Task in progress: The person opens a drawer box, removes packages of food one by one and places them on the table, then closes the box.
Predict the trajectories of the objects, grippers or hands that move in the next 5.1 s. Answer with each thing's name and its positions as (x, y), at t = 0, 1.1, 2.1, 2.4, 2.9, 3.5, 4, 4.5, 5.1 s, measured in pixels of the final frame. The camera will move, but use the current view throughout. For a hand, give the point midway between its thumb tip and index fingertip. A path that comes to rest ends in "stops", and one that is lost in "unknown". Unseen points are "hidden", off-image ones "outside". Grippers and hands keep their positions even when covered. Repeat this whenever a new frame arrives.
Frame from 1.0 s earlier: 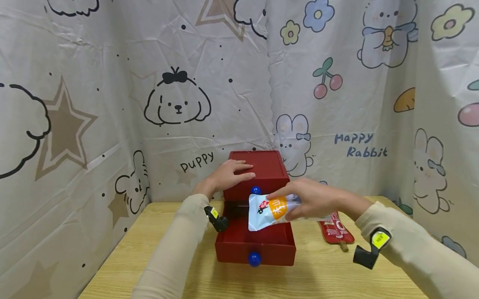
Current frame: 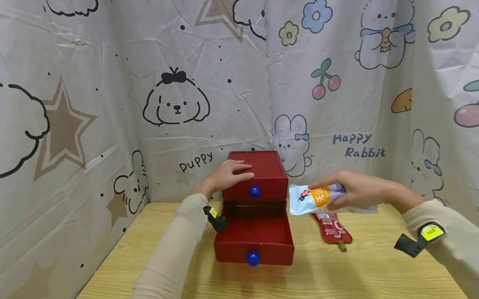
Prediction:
light blue and orange food pouch: (328, 198) (343, 184) (358, 193) (362, 196) (360, 202) (359, 208) (355, 210) stops
right hand: (313, 197) (332, 183) (357, 190) (362, 195) (362, 202) (362, 208) (358, 211) (355, 210) (359, 208)

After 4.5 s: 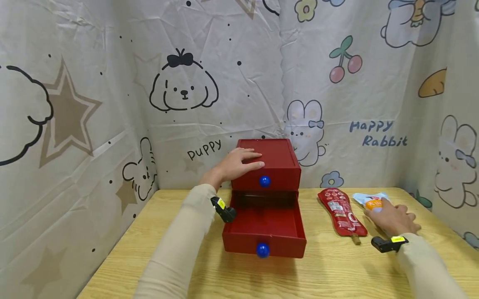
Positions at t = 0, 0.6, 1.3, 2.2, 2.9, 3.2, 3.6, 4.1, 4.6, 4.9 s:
light blue and orange food pouch: (376, 206) (378, 207) (376, 211) (398, 224) stops
right hand: (371, 204) (375, 202) (365, 196) (335, 180) (323, 179) (317, 182) (309, 184) (293, 184) (266, 199) (256, 209)

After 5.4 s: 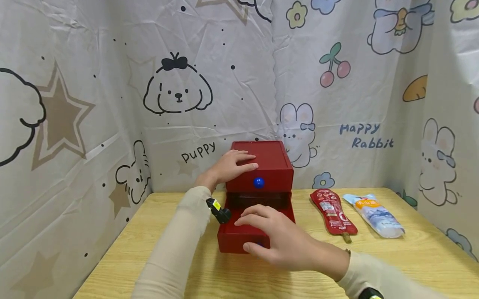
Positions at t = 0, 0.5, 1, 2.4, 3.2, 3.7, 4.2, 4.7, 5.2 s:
red middle drawer with blue knob: (245, 233) (245, 233) (245, 233) (261, 230) (261, 229) (261, 228) stops
right hand: (240, 235) (238, 265) (241, 270) (252, 249) (252, 245) (252, 245) (253, 243) (252, 241) (252, 239)

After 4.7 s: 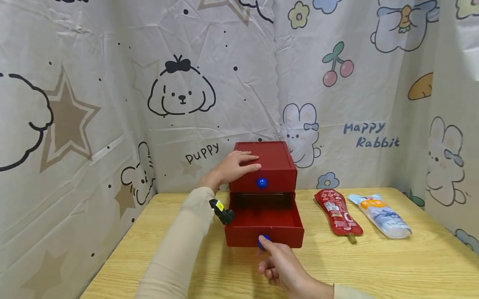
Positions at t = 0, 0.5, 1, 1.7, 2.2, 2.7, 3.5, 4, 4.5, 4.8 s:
red middle drawer with blue knob: (264, 225) (264, 224) (263, 223) (263, 220) (263, 219) (263, 217) (263, 213) (264, 212) stops
right hand: (256, 241) (255, 239) (255, 238) (255, 235) (255, 233) (254, 230) (255, 224) (255, 222) (256, 219) (256, 218)

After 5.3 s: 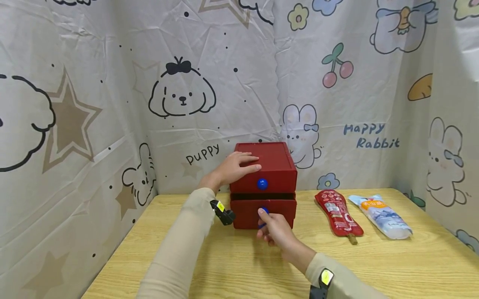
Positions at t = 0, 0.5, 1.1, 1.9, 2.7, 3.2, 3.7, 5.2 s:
right hand: (257, 214) (257, 212) (257, 209) (258, 207) (263, 222) (261, 223) (256, 222) (256, 225)

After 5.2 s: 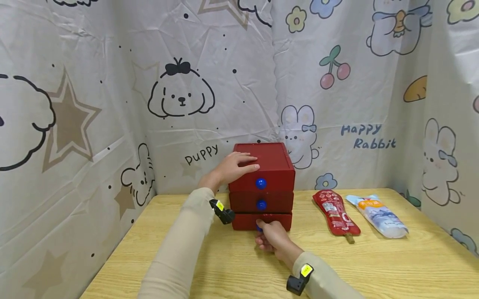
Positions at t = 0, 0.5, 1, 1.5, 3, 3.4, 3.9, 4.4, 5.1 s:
red bottom drawer with blue knob: (261, 220) (261, 221) (261, 222) (261, 224) (262, 229) (262, 230) (262, 233) (262, 236) (264, 244)
right hand: (255, 225) (255, 226) (255, 227) (255, 230) (255, 238) (256, 240) (256, 243) (256, 248) (258, 260)

